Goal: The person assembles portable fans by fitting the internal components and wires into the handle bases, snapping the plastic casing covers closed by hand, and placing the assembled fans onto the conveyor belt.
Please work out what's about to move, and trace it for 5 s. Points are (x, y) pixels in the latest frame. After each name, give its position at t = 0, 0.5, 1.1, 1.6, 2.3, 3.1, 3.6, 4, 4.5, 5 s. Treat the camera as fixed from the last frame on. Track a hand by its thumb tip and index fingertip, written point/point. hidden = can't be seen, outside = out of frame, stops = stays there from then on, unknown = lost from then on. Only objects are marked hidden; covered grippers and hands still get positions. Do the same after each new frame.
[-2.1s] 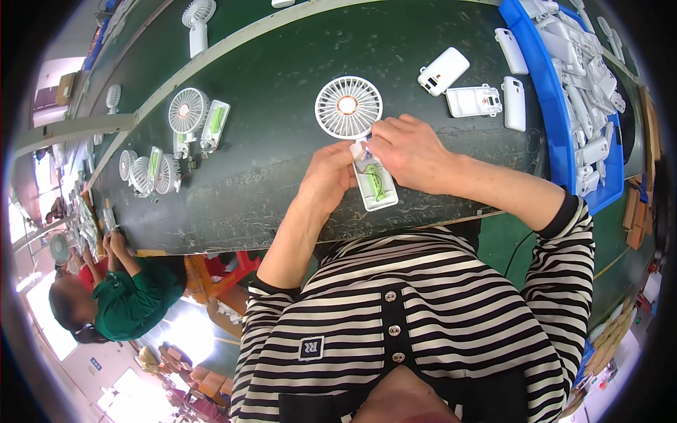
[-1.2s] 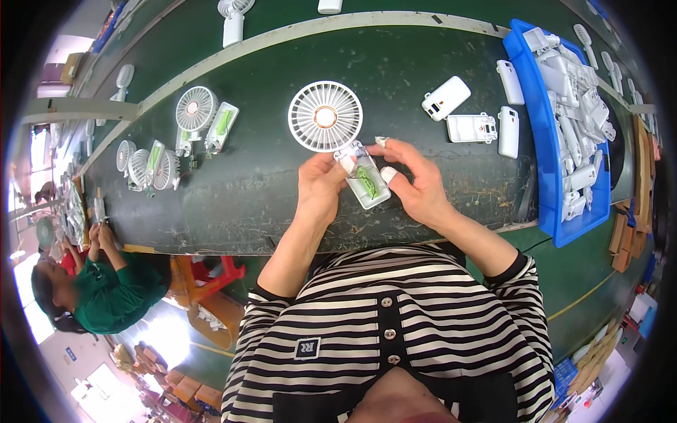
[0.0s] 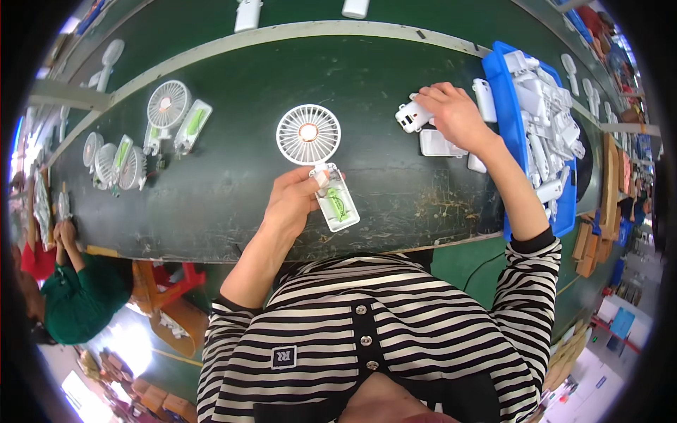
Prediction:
white handheld fan: (318, 163) (315, 165) (309, 165) (304, 163) (307, 165) (305, 158) (315, 155) (321, 152) (321, 137) outside
white handle cover: (419, 112) (411, 100) (351, 195) (332, 190) (335, 195) (336, 191) (344, 193) (348, 188) (345, 170) (339, 7)
left hand: (324, 172)/(333, 170) (328, 173)/(336, 171) (324, 167)/(336, 167) (310, 158)/(329, 160) (327, 165)/(339, 168) (322, 164)/(333, 160) (328, 167)/(340, 157) (341, 171)/(343, 155) (339, 152)/(341, 139) (339, 126)/(329, 138)
right hand: (438, 118)/(419, 98) (425, 117)/(418, 86) (361, 212)/(362, 173) (343, 207)/(346, 178) (339, 213)/(347, 175) (343, 209)/(358, 184) (334, 203)/(333, 188) (335, 196)/(334, 181) (336, 177)/(331, 164) (342, 21)/(351, 2)

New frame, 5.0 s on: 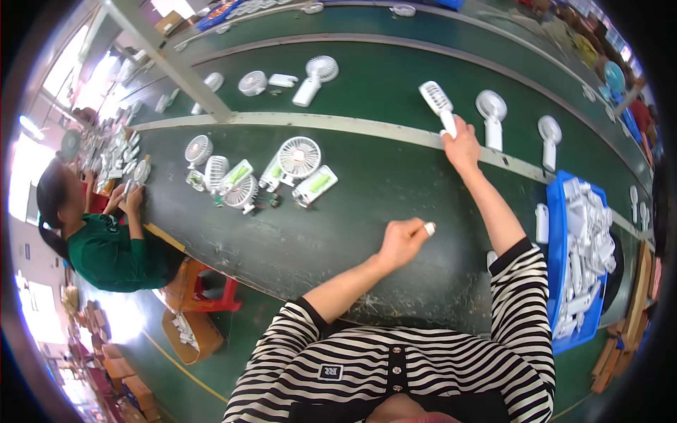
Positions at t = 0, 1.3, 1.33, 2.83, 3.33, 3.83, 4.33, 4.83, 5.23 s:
white handheld fan: (439, 107) (553, 189) stops
white handle cover: (449, 124) (473, 121) (473, 121) hidden hidden hidden hidden hidden hidden
round white fan head: (253, 82) (253, 82) (253, 82) (417, 298) (473, 267) (469, 244) (449, 246) (457, 238) (434, 218)
white handle base with green battery: (282, 80) (304, 78) (308, 78) (402, 256) (394, 263) (411, 280) (422, 292) (417, 287) (412, 278)
left hand: (431, 227)/(419, 234) (307, 97)/(303, 91) (310, 96)/(305, 91) (382, 259)/(398, 230) (390, 260)/(394, 247) (414, 280)/(419, 270) (421, 289)/(433, 276) (422, 265)/(427, 271) (419, 250)/(422, 249)
right hand: (447, 135)/(456, 119) (409, 170)/(419, 152) (411, 170)/(420, 152) (413, 313)/(435, 274) (467, 267)/(493, 224) (471, 222)/(461, 198) (437, 233)/(430, 223) (447, 220)/(441, 212) (430, 205)/(422, 192)

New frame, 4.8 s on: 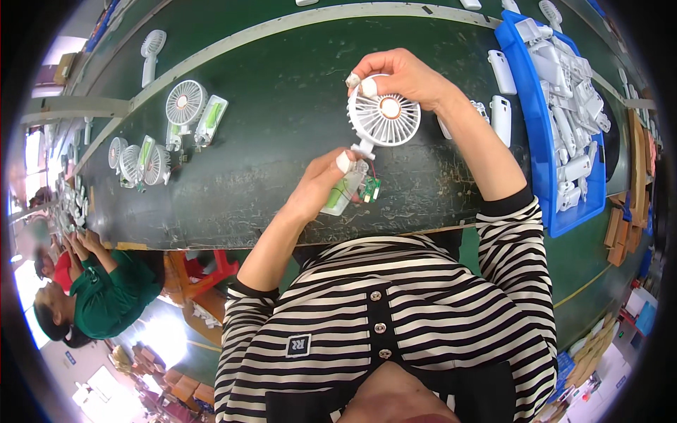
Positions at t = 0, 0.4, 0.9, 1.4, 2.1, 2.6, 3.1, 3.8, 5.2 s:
round white fan head: (385, 110) (347, 97) (281, 92) (287, 101) (292, 100) (337, 78) (360, 97) (355, 110) (361, 111)
white handle base with green battery: (344, 187) (331, 178) (331, 178) (331, 178) (331, 178) (340, 163) (344, 169) (349, 177) (345, 188)
left hand: (349, 156)/(365, 161) (339, 140)/(348, 137) (295, 122)/(308, 114) (295, 124)/(310, 119) (296, 125)/(312, 121) (341, 169)/(328, 129) (350, 169)/(338, 145) (351, 163)/(359, 148) (345, 152)/(361, 152)
right hand: (361, 92)/(352, 86) (329, 82)/(318, 72) (311, 135)/(315, 117) (324, 132)/(320, 127) (325, 119)/(326, 111) (355, 93)/(340, 93) (392, 108)/(361, 114) (374, 127)/(369, 115) (362, 171)/(359, 159)

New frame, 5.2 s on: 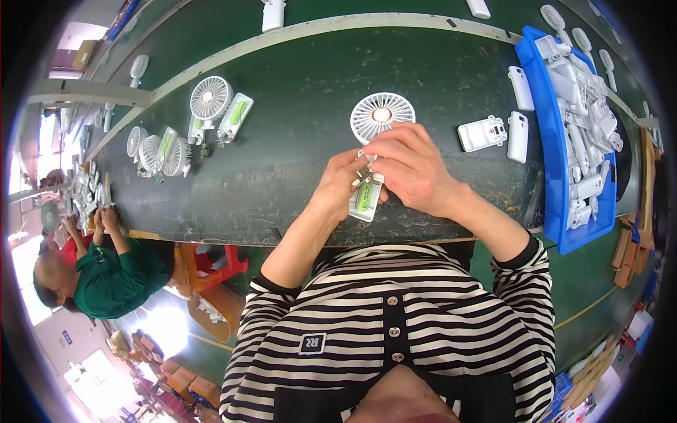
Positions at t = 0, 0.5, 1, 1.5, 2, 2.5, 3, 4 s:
round white fan head: (383, 118) (364, 106) (365, 109) (367, 110) (367, 111) (369, 115) (370, 119) (338, 95)
white handle base with green battery: (367, 191) (367, 177) (376, 180) (377, 180) (375, 182) (377, 185) (378, 189) (377, 145)
left hand: (367, 157)/(382, 158) (356, 142)/(373, 141) (358, 139)/(376, 139) (356, 140)/(373, 133) (357, 142)/(374, 137) (367, 154)/(380, 153) (376, 164)/(383, 160) (368, 127)/(375, 122)
right hand: (383, 177)/(382, 165) (389, 174)/(388, 168) (394, 162)/(390, 155) (401, 150)/(395, 144) (398, 155)/(391, 149) (394, 168)/(391, 159) (396, 173)/(390, 163) (375, 158)/(379, 134)

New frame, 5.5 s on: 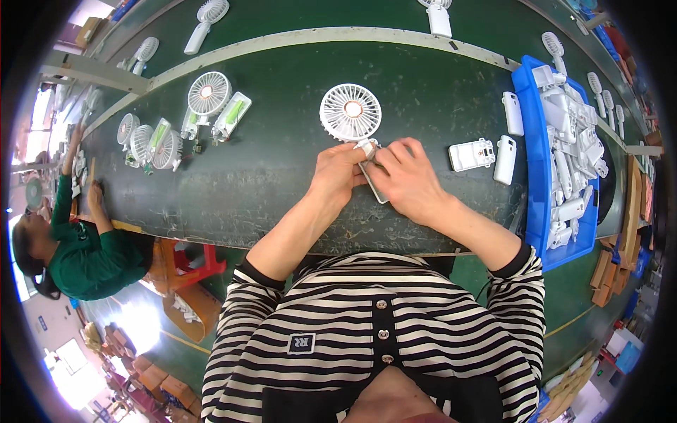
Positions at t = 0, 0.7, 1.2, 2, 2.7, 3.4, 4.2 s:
round white fan head: (351, 112) (349, 120) (349, 127) (353, 136) stops
white handle base with green battery: (378, 172) (369, 183) (374, 190) (378, 201) (378, 201) (382, 201) (375, 198)
white handle cover: (472, 154) (472, 154) (449, 150) (424, 168) (424, 168) (424, 179) (374, 193)
left hand: (367, 148)/(374, 145) (360, 156)/(368, 157) (364, 161)/(370, 163) (368, 172)/(375, 172) (372, 173)/(378, 172) (372, 168)/(380, 173) (352, 154)/(373, 161)
right hand: (385, 180)/(376, 167) (435, 189)/(426, 156) (451, 155)/(443, 123) (397, 223)/(391, 196) (398, 221)/(387, 191) (431, 201)/(440, 168) (382, 218)/(389, 182)

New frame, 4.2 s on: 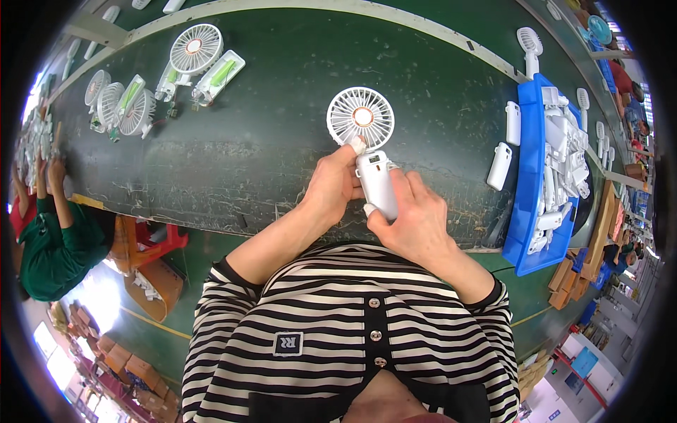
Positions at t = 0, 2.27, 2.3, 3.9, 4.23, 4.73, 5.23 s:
round white fan head: (361, 118) (364, 116) (364, 116) outside outside stops
white handle base with green battery: (374, 188) (385, 191) (385, 191) outside outside stops
white handle cover: (378, 184) (389, 187) (389, 187) outside outside stops
left hand: (356, 138)/(375, 148) (384, 158)/(392, 154) (383, 158)/(392, 154) (373, 120)/(375, 116) (373, 118)/(372, 117) (371, 116)/(372, 115) (366, 116)/(367, 114)
right hand: (380, 210)/(393, 174) (371, 190)/(375, 176) (371, 190)/(376, 175) (389, 3)/outside unknown

